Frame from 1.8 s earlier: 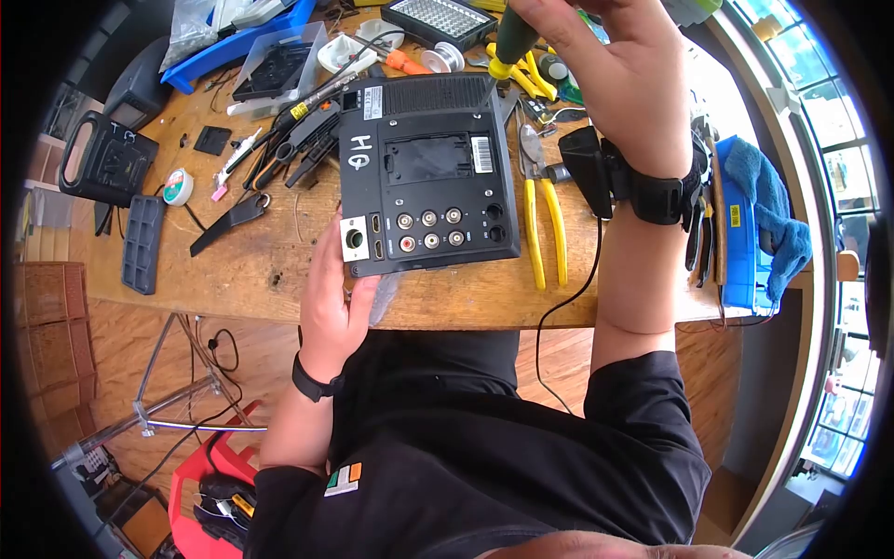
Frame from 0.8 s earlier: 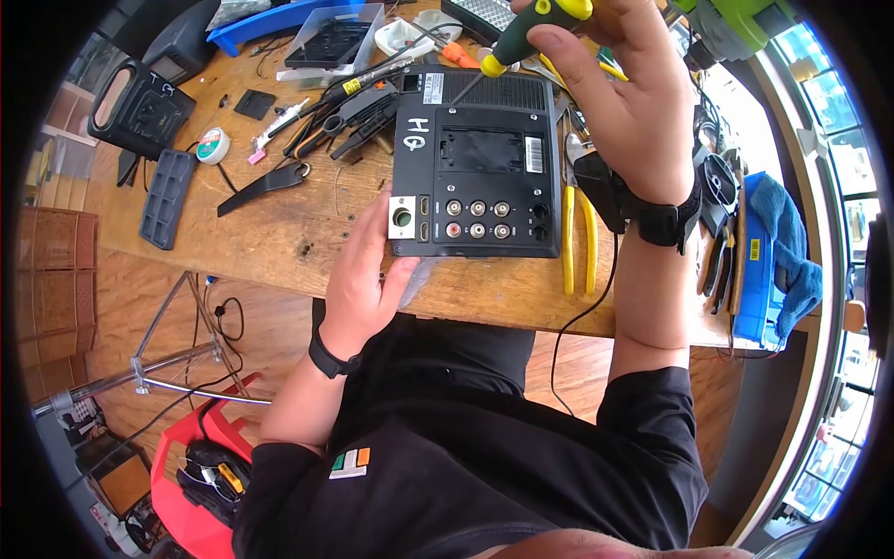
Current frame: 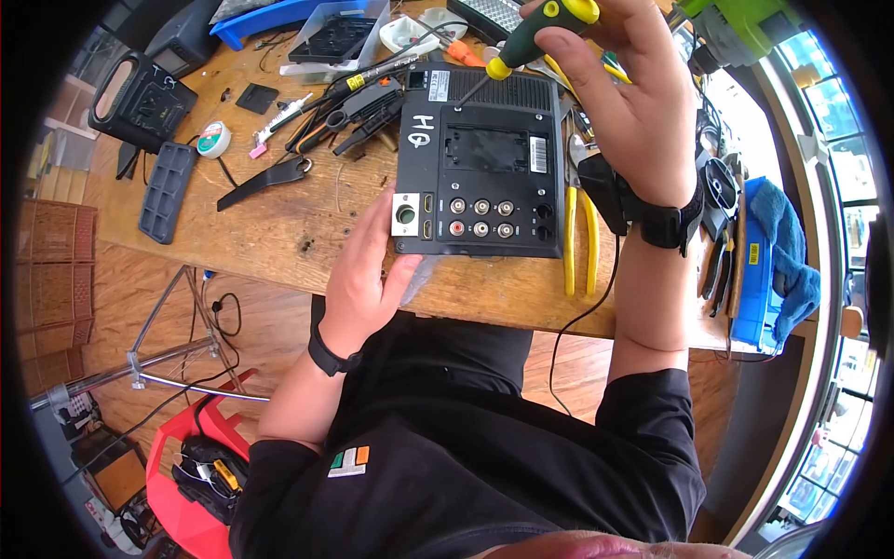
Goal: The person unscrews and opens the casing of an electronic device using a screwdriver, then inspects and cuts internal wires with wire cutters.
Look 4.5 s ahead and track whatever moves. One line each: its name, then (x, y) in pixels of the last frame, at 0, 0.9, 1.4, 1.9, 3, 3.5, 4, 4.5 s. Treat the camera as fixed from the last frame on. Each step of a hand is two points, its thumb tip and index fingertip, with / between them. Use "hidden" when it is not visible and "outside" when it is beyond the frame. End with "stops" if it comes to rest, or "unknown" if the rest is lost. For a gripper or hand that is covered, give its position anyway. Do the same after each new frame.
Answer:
green and yellow screwdriver: (517, 50) (497, 49) (581, 79) (499, 111) (496, 106) (510, 142) (499, 112) (490, 100)
right hand: (545, 43)/outside (505, 43)/outside (618, 43)/outside (518, 81)/outside (466, 117)/(448, 38) (505, 101)/(523, 44) (455, 135)/(468, 21) (436, 120)/(461, 13)

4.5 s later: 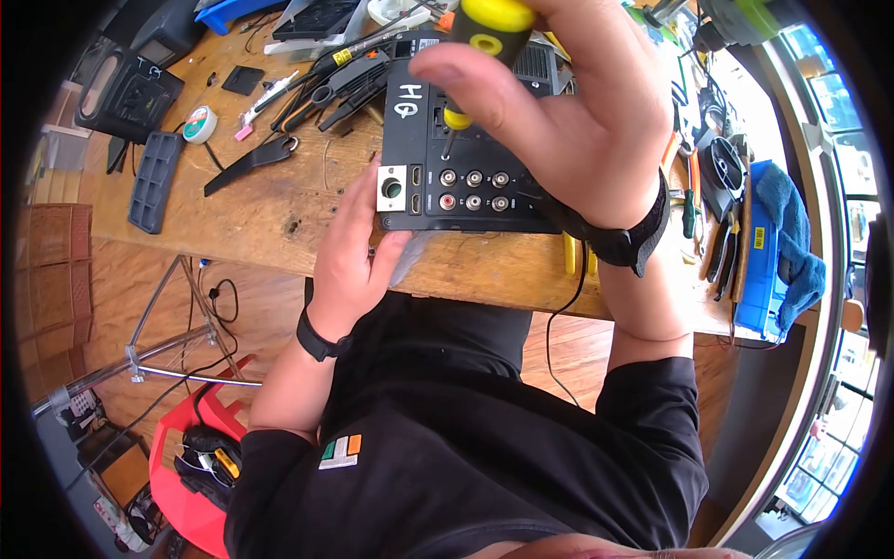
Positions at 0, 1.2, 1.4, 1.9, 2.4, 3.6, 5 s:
green and yellow screwdriver: (472, 48) (451, 100) (446, 102) (459, 88) (469, 81) (466, 86) (469, 78)
right hand: (412, 75)/outside (428, 73)/outside (421, 79)/outside (498, 50)/outside (481, 30)/outside (483, 24)/outside (495, 24)/outside

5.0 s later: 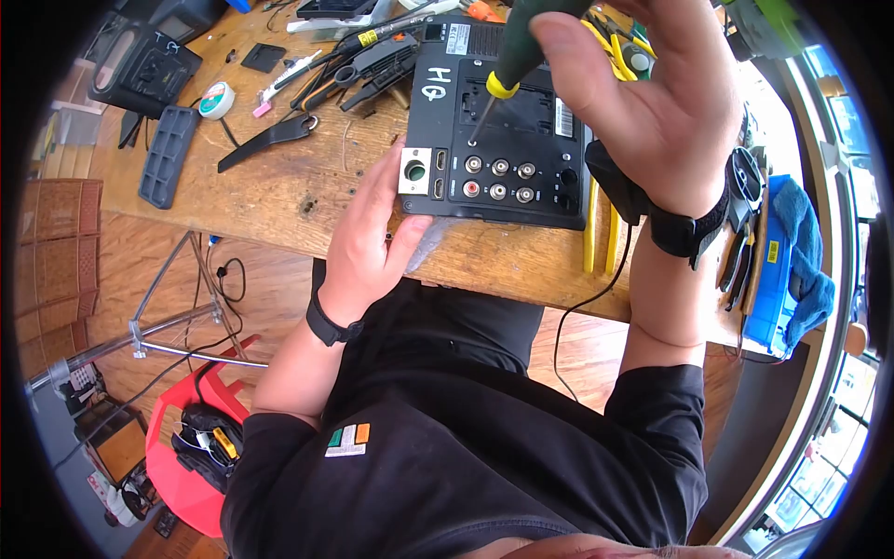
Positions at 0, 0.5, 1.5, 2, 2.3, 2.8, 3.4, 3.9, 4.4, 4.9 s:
green and yellow screwdriver: (515, 59) (516, 59) (524, 64) (524, 61) (526, 63) (533, 78) (536, 83) (536, 97) (466, 96) (522, 93)
right hand: (543, 8)/outside (535, 20)/outside (572, 10)/outside (567, 10)/outside (576, 29)/outside (539, 18)/outside (594, 54)/(556, 8) (593, 66)/(599, 46) (491, 80)/(495, 16) (586, 87)/(583, 25)

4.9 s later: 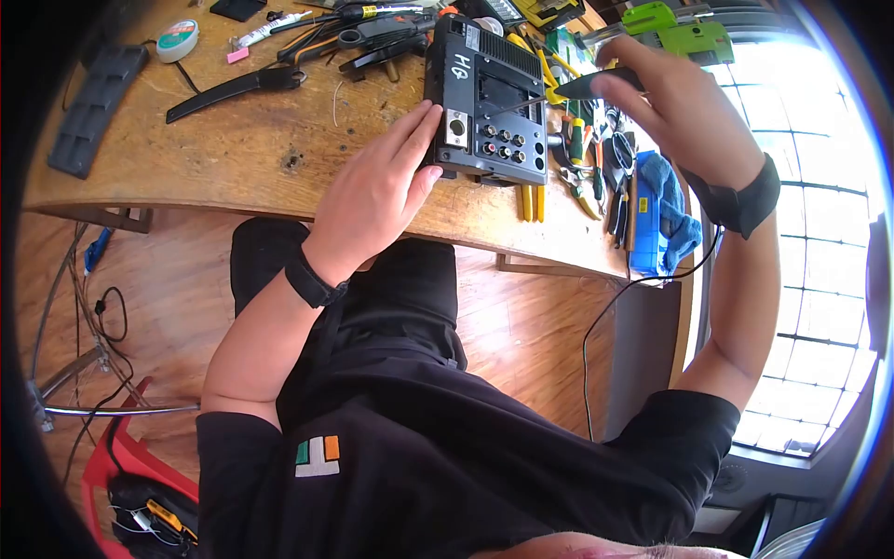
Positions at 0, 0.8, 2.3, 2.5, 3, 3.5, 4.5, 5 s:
green and yellow screwdriver: (573, 89) (574, 89) (568, 99) (572, 105) (624, 108) (620, 132) stops
left hand: (433, 169)/(435, 108) (435, 182)/(433, 109) (445, 262)/(458, 242) (446, 252)/(469, 228) (433, 234)/(464, 215) (433, 234)/(463, 215) (441, 236)/(457, 223) (446, 223)/(462, 210)
right hand: (616, 97)/(618, 69) (609, 95)/(611, 64) (602, 101)/(605, 83) (618, 103)/(612, 87) (662, 105)/(658, 92) (646, 127)/(646, 120) (653, 121)/(646, 118) (651, 117)/(645, 116)

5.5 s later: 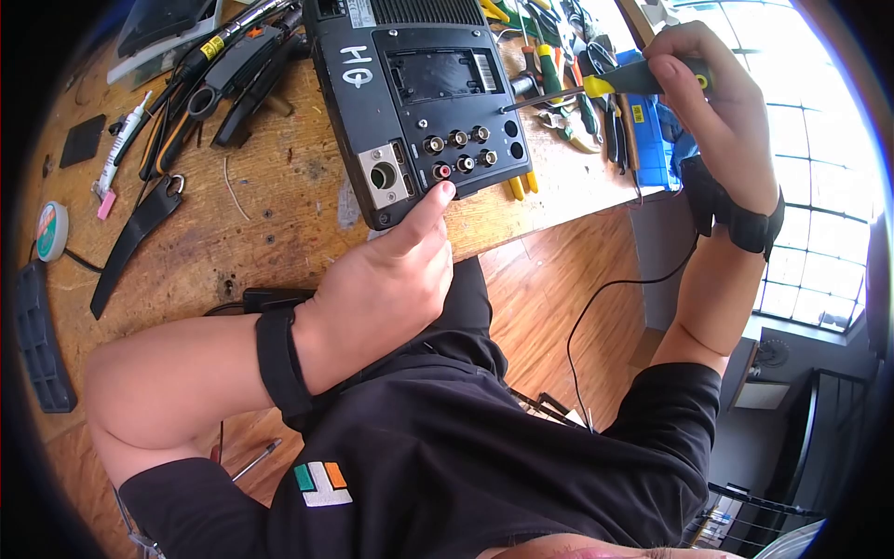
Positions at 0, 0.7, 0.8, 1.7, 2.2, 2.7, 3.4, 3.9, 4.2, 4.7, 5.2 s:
green and yellow screwdriver: (620, 81) (619, 84) (620, 85) (621, 83) (615, 80) (617, 87) (618, 87) (619, 91) (618, 91) (651, 123) (760, 354)
right hand: (659, 62)/(652, 57) (663, 70)/(653, 59) (664, 73)/(654, 61) (664, 78)/(656, 59) (666, 69)/(651, 48) (663, 75)/(652, 65) (661, 79)/(653, 67) (665, 86)/(658, 72) (664, 88)/(657, 73) (671, 159)/(671, 116) (758, 331)/(764, 286)

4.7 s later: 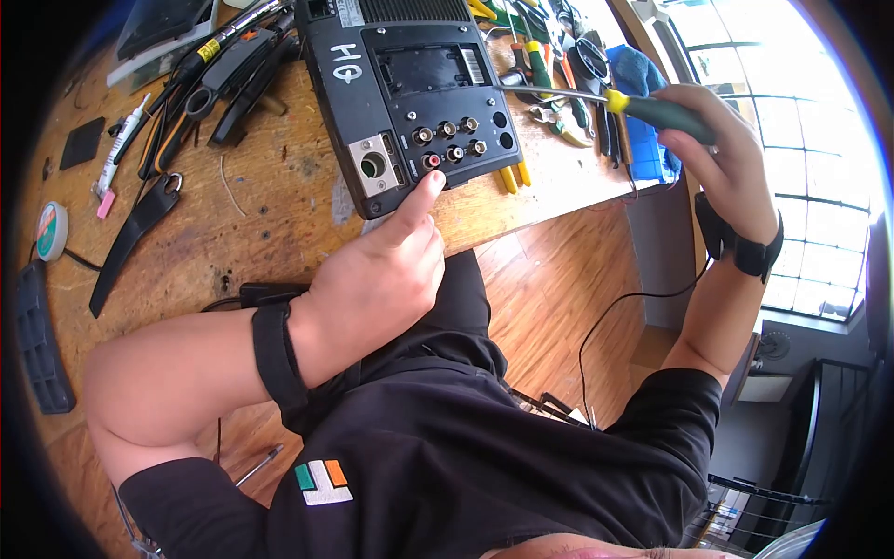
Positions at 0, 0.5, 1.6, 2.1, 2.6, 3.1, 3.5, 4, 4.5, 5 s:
green and yellow screwdriver: (637, 108) (760, 322) (764, 324) (753, 325) (762, 315) (754, 333) (754, 318) (624, 115) (615, 107) (603, 72)
right hand: (659, 141)/(656, 100) (757, 301)/(758, 250) (786, 284)/(751, 263) (771, 278)/(752, 261) (763, 282)/(746, 260) (763, 301)/(749, 266) (761, 277)/(747, 246) (647, 139)/(644, 101) (638, 128)/(636, 91) (646, 75)/(644, 47)

